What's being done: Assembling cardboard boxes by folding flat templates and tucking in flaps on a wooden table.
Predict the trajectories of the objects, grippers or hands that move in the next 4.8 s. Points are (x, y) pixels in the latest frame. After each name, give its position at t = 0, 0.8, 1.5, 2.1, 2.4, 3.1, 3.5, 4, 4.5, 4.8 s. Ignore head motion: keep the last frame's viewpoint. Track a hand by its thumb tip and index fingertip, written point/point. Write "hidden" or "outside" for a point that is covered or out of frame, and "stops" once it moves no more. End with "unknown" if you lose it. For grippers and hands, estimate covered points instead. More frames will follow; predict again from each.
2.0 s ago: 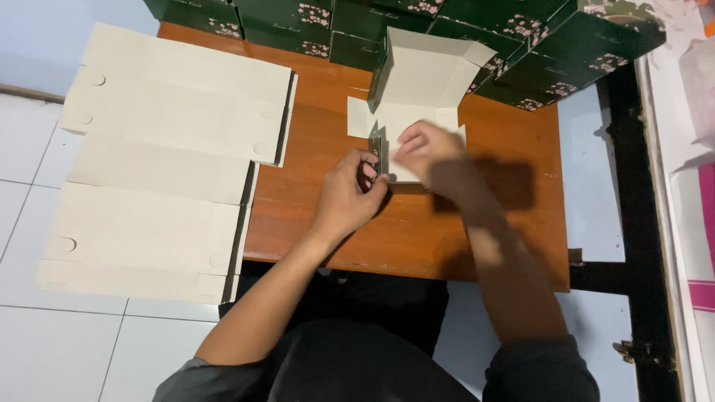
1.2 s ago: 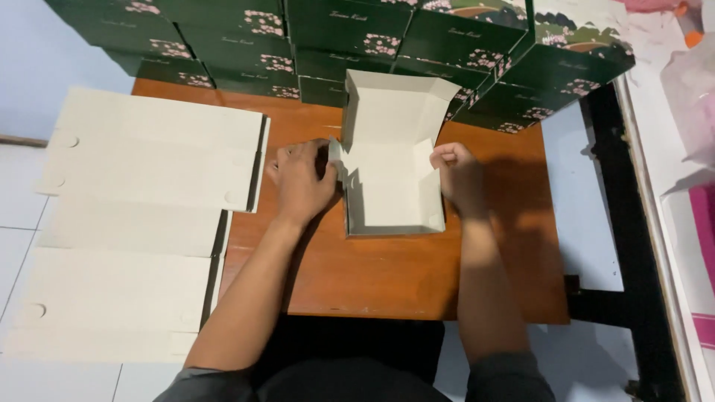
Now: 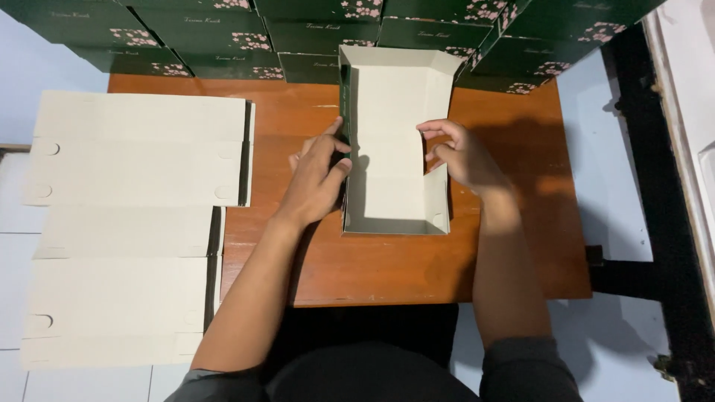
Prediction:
green and white cardboard box: (394, 145) (393, 163) (386, 182) (387, 191) (387, 202) (386, 207) (374, 197) (378, 179) (378, 179) (387, 174)
left hand: (346, 163)/(350, 154) (333, 166)/(331, 132) (321, 168)/(339, 157) (316, 173)/(346, 170) (317, 169)/(333, 168) (341, 195)/(330, 165) (320, 213)/(320, 174) (323, 192)/(324, 153) (320, 189)/(306, 123) (357, 170)/(352, 149)
right hand: (438, 152)/(420, 129) (446, 163)/(435, 166) (433, 172)/(431, 151) (444, 188)/(441, 167) (413, 258)/(427, 201) (416, 237)/(418, 209) (420, 208)/(447, 189) (419, 192)/(429, 167) stops

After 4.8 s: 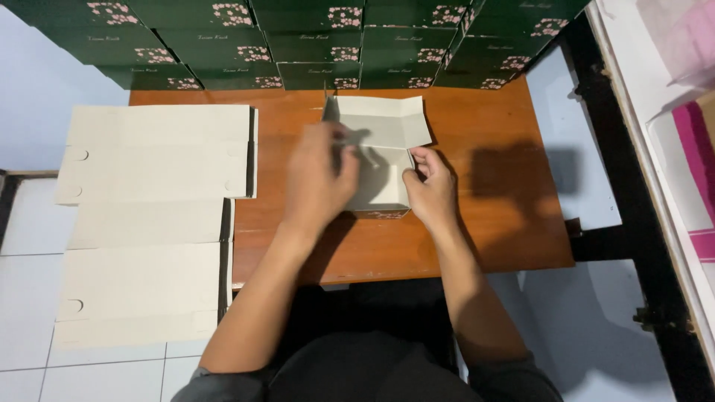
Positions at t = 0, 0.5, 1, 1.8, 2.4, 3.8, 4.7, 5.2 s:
green and white cardboard box: (377, 155) (367, 156) (365, 156) (368, 154) (371, 156) (373, 155) (374, 158) (364, 163)
left hand: (350, 151)/(344, 132) (398, 161)/(399, 169) (396, 166)/(398, 175) (390, 162)/(395, 172) (392, 162)/(396, 172) (403, 170)/(402, 158) (400, 181)/(408, 154) (311, 186)/(308, 185)
right hand: (410, 174)/(411, 151) (405, 171)/(411, 150) (417, 163)/(416, 154) (424, 158)/(424, 151) (409, 166)/(410, 157) (430, 156)/(428, 145) (417, 164)/(425, 153) (368, 165)/(370, 163)

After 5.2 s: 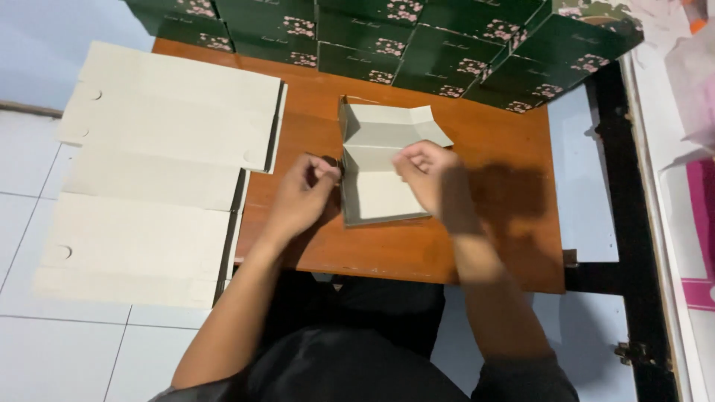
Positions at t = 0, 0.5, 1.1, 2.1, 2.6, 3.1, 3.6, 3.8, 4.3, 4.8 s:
green and white cardboard box: (389, 161) (385, 162) (390, 162) (394, 167) (396, 169) (397, 170) (398, 172) (401, 162) (411, 141) (409, 148)
left hand: (334, 173)/(331, 172) (339, 176)/(334, 174) (335, 176)/(325, 168) (349, 182)/(351, 170) (349, 185)/(353, 167) (351, 185)/(352, 168) (337, 118)/(319, 114) (364, 117)/(344, 92) (352, 106)/(374, 57) (361, 133)/(386, 56)
right hand: (396, 163)/(397, 162) (346, 172)/(352, 173) (360, 175)/(364, 167) (367, 178)/(369, 167) (367, 184)/(360, 172) (363, 195)/(351, 175) (474, 111)/(466, 123) (440, 117)/(453, 101) (470, 122)/(473, 103) (451, 126)/(469, 92)

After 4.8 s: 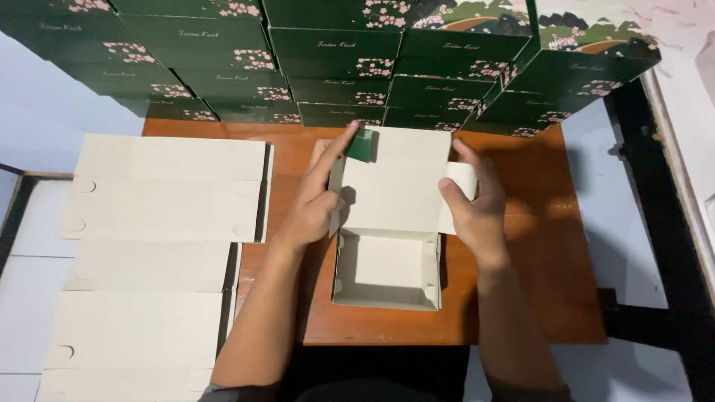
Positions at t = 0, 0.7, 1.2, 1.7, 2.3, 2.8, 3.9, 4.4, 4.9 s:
green and white cardboard box: (393, 219) (398, 215) (412, 211) (408, 208) (412, 204) (412, 201) (404, 198) (450, 173) (448, 161)
left hand: (340, 208)/(356, 125) (366, 186)/(361, 158) (471, 180)/(455, 173) (452, 174)/(455, 173) (458, 194)/(464, 191) (456, 187)/(462, 185) (454, 183)/(458, 176) (386, 132)/(380, 127) (391, 127)/(380, 121)
right hand: (442, 181)/(458, 142) (456, 174)/(476, 154) (459, 172)/(493, 159) (471, 170)/(488, 157) (467, 183)/(482, 165) (467, 181)/(482, 172) (467, 183)/(474, 170) (520, 160)/(530, 145) (488, 176)/(501, 179)

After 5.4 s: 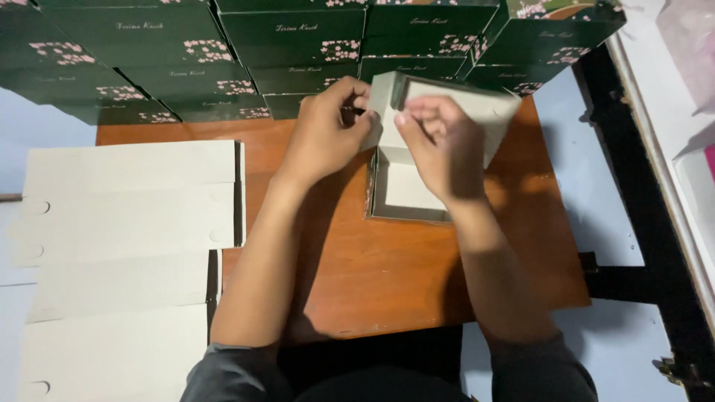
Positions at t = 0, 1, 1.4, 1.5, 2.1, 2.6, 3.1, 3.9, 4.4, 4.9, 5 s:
green and white cardboard box: (425, 145) (408, 137) (410, 135) (409, 134) (410, 136) (409, 137) (411, 133) (401, 133) (423, 121) (411, 135) (408, 142)
left hand: (369, 116)/(373, 99) (389, 109)/(389, 109) (392, 106)/(387, 109) (389, 103)/(384, 109) (392, 105)/(385, 111) (391, 114)/(388, 119) (383, 126)/(376, 89) (366, 124)/(357, 46) (375, 135)/(359, 87) (344, 145)/(352, 123) (340, 153)/(349, 125)
right hand: (402, 117)/(411, 106) (420, 111)/(426, 110) (422, 108)/(429, 109) (422, 109)/(429, 109) (420, 108)/(424, 110) (419, 119)/(422, 121) (406, 126)/(411, 118) (448, 134)/(464, 109) (489, 125)/(489, 113) (469, 128)/(478, 112) (462, 133)/(476, 110)

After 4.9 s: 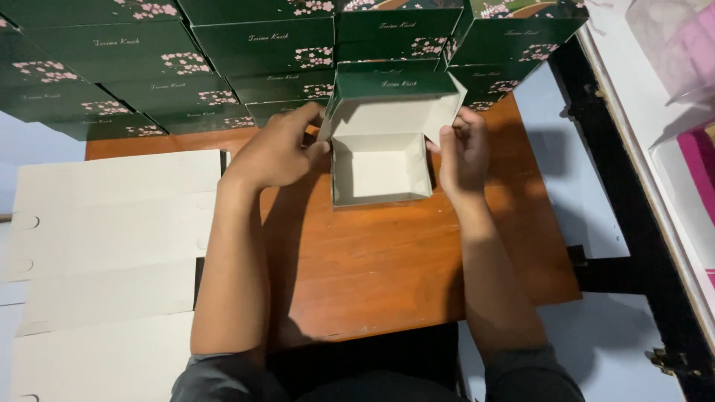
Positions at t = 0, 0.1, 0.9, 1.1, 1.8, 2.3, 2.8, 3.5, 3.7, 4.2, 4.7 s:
green and white cardboard box: (389, 136) (386, 144) (384, 176) (383, 178) (368, 173) (368, 175) (373, 176) (373, 157) (370, 155) (363, 157) (361, 152)
left hand: (320, 148)/(328, 127) (318, 156)/(326, 129) (333, 152)/(320, 152) (341, 185)/(320, 157) (372, 209)/(382, 142) (366, 216)/(386, 153) (384, 191)/(393, 153) (372, 143)/(370, 112) (307, 182)/(326, 129) (324, 196)/(321, 144) (314, 186)/(311, 142)
right hand: (446, 128)/(455, 111) (440, 132)/(453, 109) (435, 148)/(420, 146) (437, 152)/(421, 147) (425, 163)/(421, 158) (411, 185)/(409, 172) (408, 197)/(402, 170) (427, 175)/(422, 136) (414, 182)/(419, 118) (404, 184)/(401, 131) (401, 184)/(400, 130)

